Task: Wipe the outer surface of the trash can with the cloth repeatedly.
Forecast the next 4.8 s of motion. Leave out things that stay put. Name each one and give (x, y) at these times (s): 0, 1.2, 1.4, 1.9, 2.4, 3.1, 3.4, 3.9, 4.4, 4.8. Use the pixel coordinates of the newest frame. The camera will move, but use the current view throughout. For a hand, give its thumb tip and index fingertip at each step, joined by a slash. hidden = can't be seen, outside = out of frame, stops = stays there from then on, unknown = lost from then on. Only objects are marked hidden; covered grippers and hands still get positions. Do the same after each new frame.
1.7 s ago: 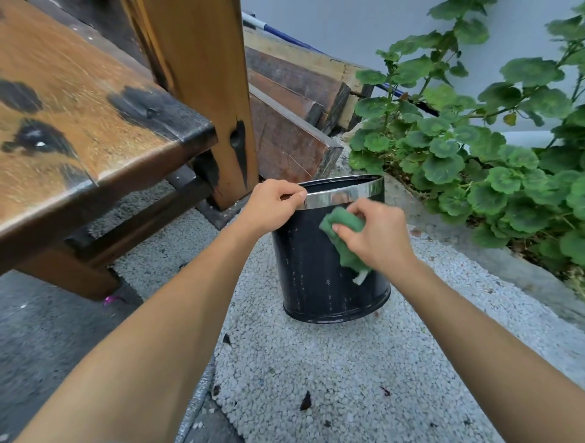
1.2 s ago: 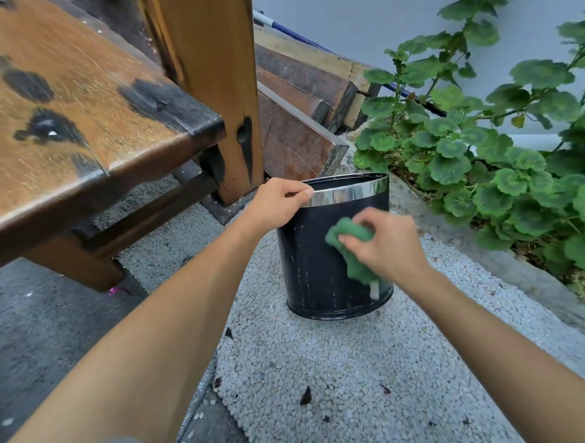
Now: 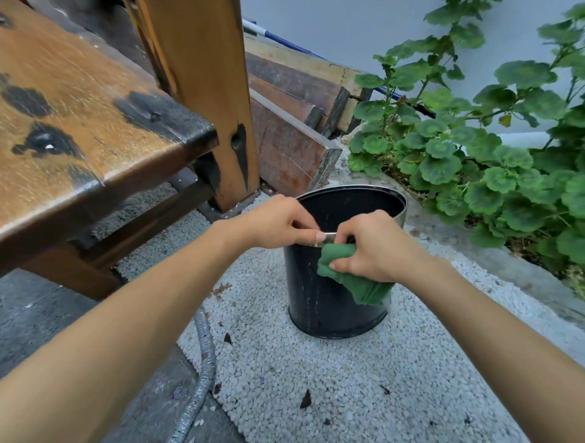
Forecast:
black trash can with silver rim: (340, 269) (341, 280) (333, 266) (331, 245) (331, 250) (326, 247) (335, 264) (328, 245) (337, 257) (337, 250)
green cloth: (353, 274) (416, 250) (392, 232) (387, 280) (387, 196) (382, 286) (367, 199) (368, 277) (359, 203) (348, 258)
left hand: (324, 236)/(320, 239) (359, 221)/(336, 235) (341, 193)/(319, 209) (345, 164)/(326, 181) (325, 172)/(308, 191) (324, 169)/(314, 187) (336, 192)/(339, 199) (328, 169)/(330, 181) (318, 185)/(324, 193) (322, 177)/(329, 185)
right hand: (327, 265)/(338, 253) (402, 233)/(406, 221) (384, 207)/(383, 202) (375, 260)/(375, 259) (378, 172)/(383, 165) (364, 275)/(367, 262) (351, 177)/(361, 168) (354, 267)/(360, 257) (343, 181)/(355, 175) (340, 256)/(350, 244)

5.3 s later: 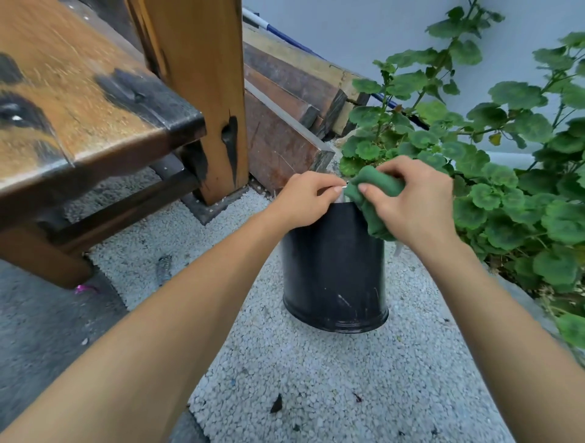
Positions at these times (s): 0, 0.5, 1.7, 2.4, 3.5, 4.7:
black trash can with silver rim: (334, 258) (336, 249) (349, 246) (346, 257) (314, 298) (271, 251)
green cloth: (374, 199) (351, 310) (366, 300) (364, 285) (375, 312) (309, 278)
left hand: (336, 187)/(345, 187) (333, 180)/(341, 190) (370, 176)/(356, 191) (336, 188)/(319, 203) (276, 334)/(274, 312) (258, 186)/(256, 186)
right hand: (362, 185)/(375, 175) (346, 313)/(354, 302) (364, 289)/(378, 283) (366, 270)/(372, 275) (373, 293)/(383, 292) (309, 263)/(319, 258)

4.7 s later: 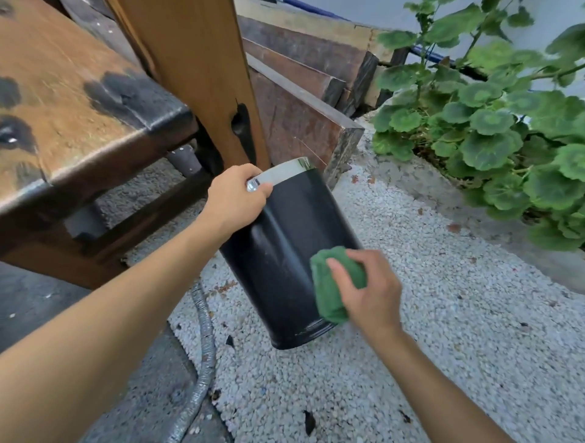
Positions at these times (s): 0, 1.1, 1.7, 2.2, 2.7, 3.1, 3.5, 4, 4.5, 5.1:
black trash can with silver rim: (288, 254) (319, 269) (336, 302) (314, 272) (292, 248) (271, 286) (273, 293) (301, 267) (287, 264) (296, 293)
green cloth: (335, 283) (444, 292) (454, 337) (434, 354) (363, 296) (336, 292) (353, 307) (394, 339) (361, 309) (434, 279)
left hand: (267, 180)/(266, 181) (371, 188)/(342, 196) (416, 430)/(387, 413) (322, 188)/(309, 201) (282, 150)/(274, 172) (227, 191)/(220, 217) (328, 188)/(293, 200) (331, 189)/(302, 195) (307, 173)/(289, 196) (348, 322)/(332, 322)
right hand: (333, 266)/(345, 259) (444, 265)/(456, 266) (451, 309)/(464, 313) (435, 332)/(450, 321) (363, 276)/(375, 267) (334, 275)/(339, 280) (353, 284)/(361, 286) (391, 317)/(404, 312) (366, 286)/(369, 293) (449, 244)/(449, 249)

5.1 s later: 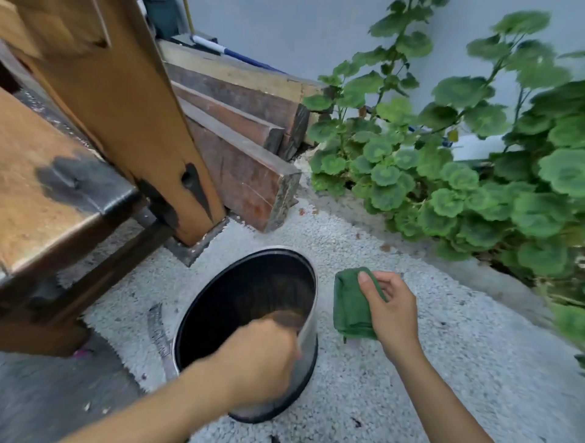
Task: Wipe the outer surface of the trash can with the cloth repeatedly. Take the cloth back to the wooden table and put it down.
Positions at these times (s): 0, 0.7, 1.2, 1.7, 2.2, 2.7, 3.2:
black trash can with silver rim: (251, 329) (262, 354) stops

